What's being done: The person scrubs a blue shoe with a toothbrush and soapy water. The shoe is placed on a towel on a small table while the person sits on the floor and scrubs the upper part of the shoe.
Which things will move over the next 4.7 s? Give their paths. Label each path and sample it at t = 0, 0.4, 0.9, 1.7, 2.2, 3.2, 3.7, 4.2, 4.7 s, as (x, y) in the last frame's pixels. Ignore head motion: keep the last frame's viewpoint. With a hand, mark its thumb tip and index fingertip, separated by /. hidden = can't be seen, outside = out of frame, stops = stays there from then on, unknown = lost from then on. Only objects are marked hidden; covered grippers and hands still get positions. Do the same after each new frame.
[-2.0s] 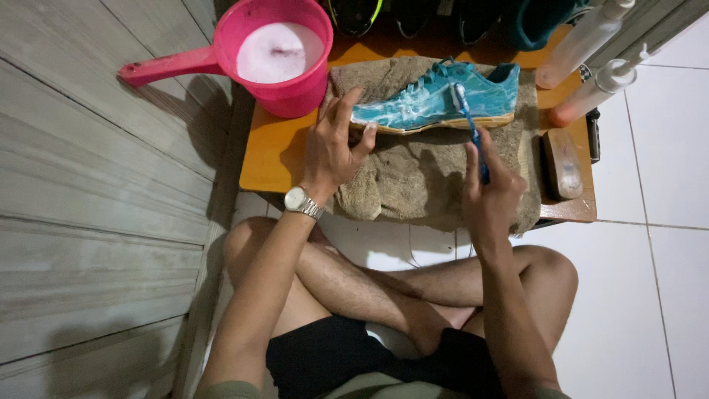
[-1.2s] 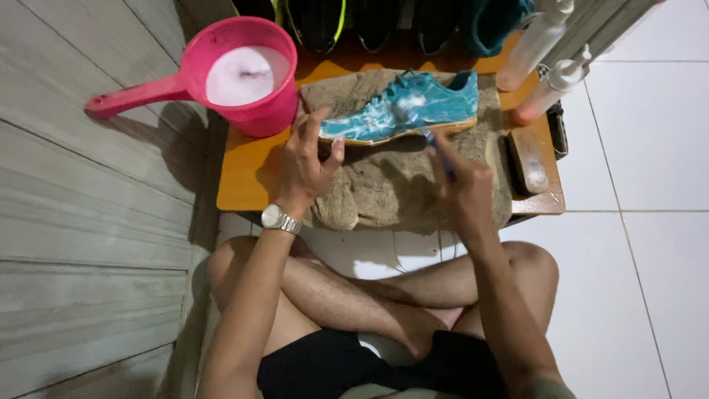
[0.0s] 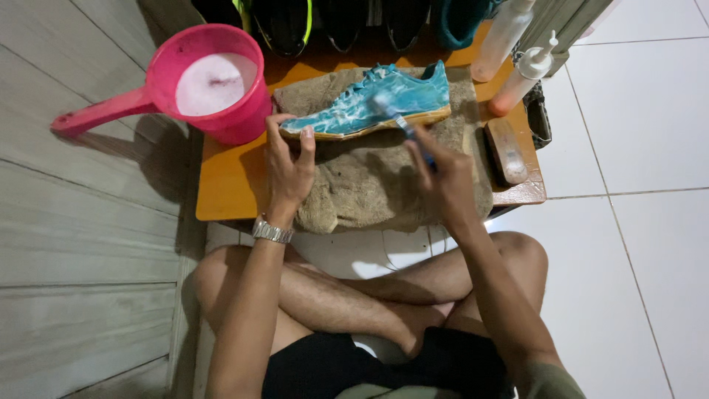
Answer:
blue toothbrush: (408, 131) (412, 124) (409, 113) (433, 106) (412, 123) (399, 133) (409, 124) (380, 139) (403, 133)
left hand: (309, 129)/(297, 119) (310, 131)/(295, 117) (308, 128)/(291, 109) (308, 126)/(297, 114) (307, 126)/(294, 114) (323, 122)/(269, 99) (306, 119)/(269, 103) (311, 126)/(279, 111) (309, 129)/(276, 113)
right hand: (406, 147)/(407, 129) (413, 136)/(409, 119) (407, 129)/(410, 109) (433, 117)/(430, 100) (415, 138)/(410, 121) (402, 148)/(395, 131) (413, 138)/(406, 127) (381, 155)/(381, 142) (407, 141)/(400, 138)

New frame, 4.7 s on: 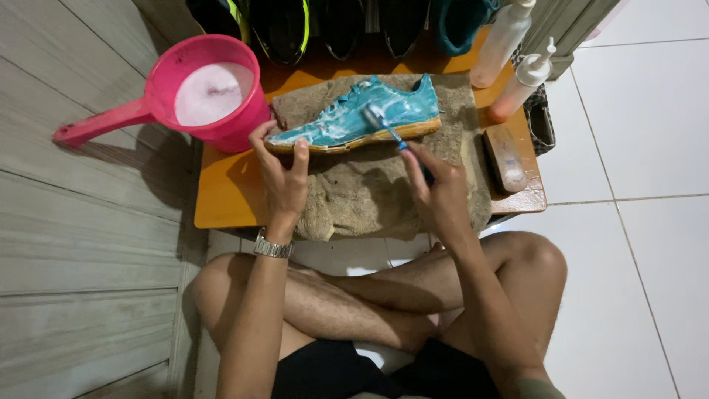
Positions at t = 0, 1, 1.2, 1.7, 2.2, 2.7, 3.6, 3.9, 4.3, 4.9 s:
blue toothbrush: (400, 143) (433, 139) (441, 133) (443, 131) (453, 124) (454, 129) (413, 154) (395, 157) (401, 152) (437, 135)
right hand: (404, 151)/(398, 147) (432, 150)/(431, 144) (441, 144)/(437, 141) (446, 137)/(443, 130) (455, 136)/(453, 128) (448, 139)/(449, 132) (407, 167)/(407, 157) (393, 173)/(395, 159) (399, 165)/(399, 151) (434, 145)/(431, 138)

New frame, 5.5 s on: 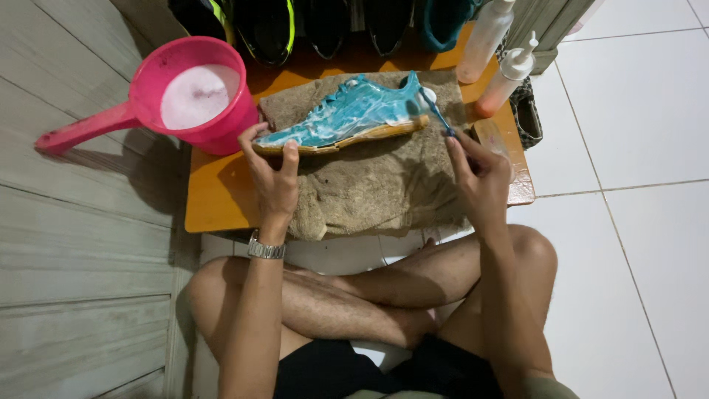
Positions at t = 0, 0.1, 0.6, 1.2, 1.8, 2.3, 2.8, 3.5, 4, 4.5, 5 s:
blue toothbrush: (449, 130) (443, 129) (432, 132) (401, 146) (427, 132) (422, 159) (432, 136) (434, 136) (438, 119) (444, 125) (421, 141)
right hand: (450, 141)/(450, 130) (440, 142)/(440, 131) (432, 144)/(431, 131) (403, 161)/(404, 147) (426, 143)/(430, 133) (430, 157)/(418, 184) (441, 144)/(432, 144) (438, 146)/(433, 140) (439, 131)/(432, 125) (449, 134)/(437, 130) (424, 150)/(423, 142)

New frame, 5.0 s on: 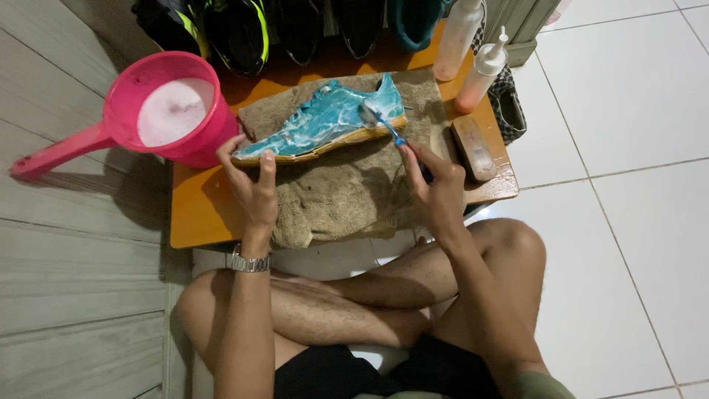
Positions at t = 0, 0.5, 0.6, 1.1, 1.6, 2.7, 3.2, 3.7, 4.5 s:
turquoise sneaker with tan sole: (323, 125) (322, 125) (322, 124) (319, 119) (320, 118) (324, 124) (325, 124) (321, 121) (318, 112)
blue toothbrush: (398, 140) (409, 125) (420, 122) (423, 127) (424, 130) (385, 133) (412, 122) (408, 131) (400, 136)
left hand: (270, 150)/(240, 137) (269, 150)/(239, 136) (268, 149)/(240, 135) (268, 143)/(239, 134) (268, 141)/(243, 132) (270, 151)/(243, 136) (271, 152)/(242, 137) (269, 144)/(243, 133) (268, 134)/(240, 132)
right hand: (401, 149)/(399, 141) (418, 129)/(404, 126) (424, 131)/(413, 129) (428, 135)/(418, 132) (426, 138)/(423, 132) (390, 144)/(385, 137) (417, 132)/(412, 128) (409, 140)/(408, 133) (400, 148)/(400, 137)

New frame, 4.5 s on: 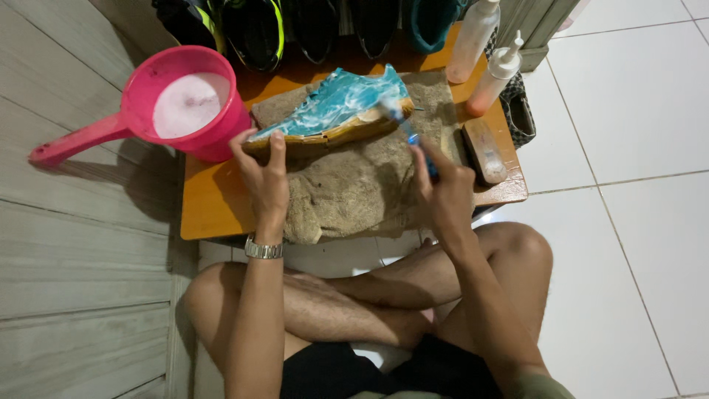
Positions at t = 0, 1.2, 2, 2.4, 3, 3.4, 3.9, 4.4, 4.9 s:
turquoise sneaker with tan sole: (331, 112) (334, 118) stops
blue toothbrush: (412, 139) (383, 160) (332, 185) (359, 154) (379, 129) (351, 148) (326, 175) (323, 170) (355, 167)
left hand: (281, 132)/(253, 129) (280, 142)/(262, 135) (284, 147)/(269, 139) (280, 151)/(271, 142) (281, 153)/(269, 140) (278, 154)/(267, 140) (279, 154)/(267, 142) (268, 153)/(267, 145) (269, 152)/(268, 143)
right hand: (412, 150)/(412, 139) (377, 174)/(381, 161) (331, 201)/(331, 184) (361, 171)/(357, 158) (380, 142)/(379, 131) (349, 161)/(350, 154) (327, 190)/(325, 176) (325, 180)/(324, 167) (361, 180)/(358, 169)

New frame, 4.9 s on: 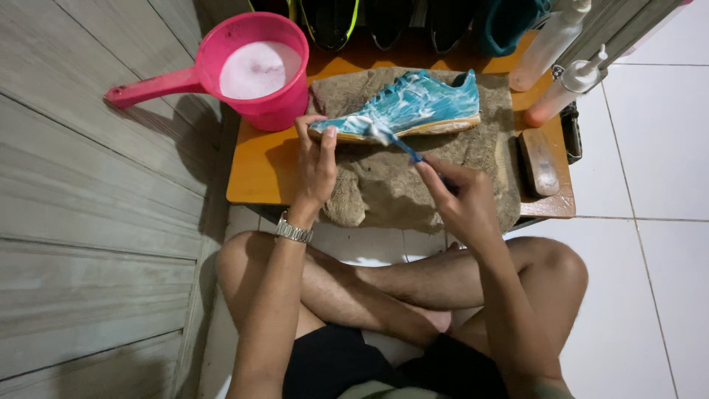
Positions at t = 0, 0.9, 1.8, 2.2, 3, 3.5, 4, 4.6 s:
blue toothbrush: (414, 155) (401, 162) (437, 127) (438, 137) (455, 135) (455, 117) (448, 134) (411, 146)
right hand: (419, 169)/(416, 159) (399, 174)/(399, 161) (440, 141)/(436, 129) (441, 153)/(438, 138) (453, 149)/(452, 137) (453, 129)/(455, 117) (446, 146)/(440, 136) (411, 163)/(408, 152)

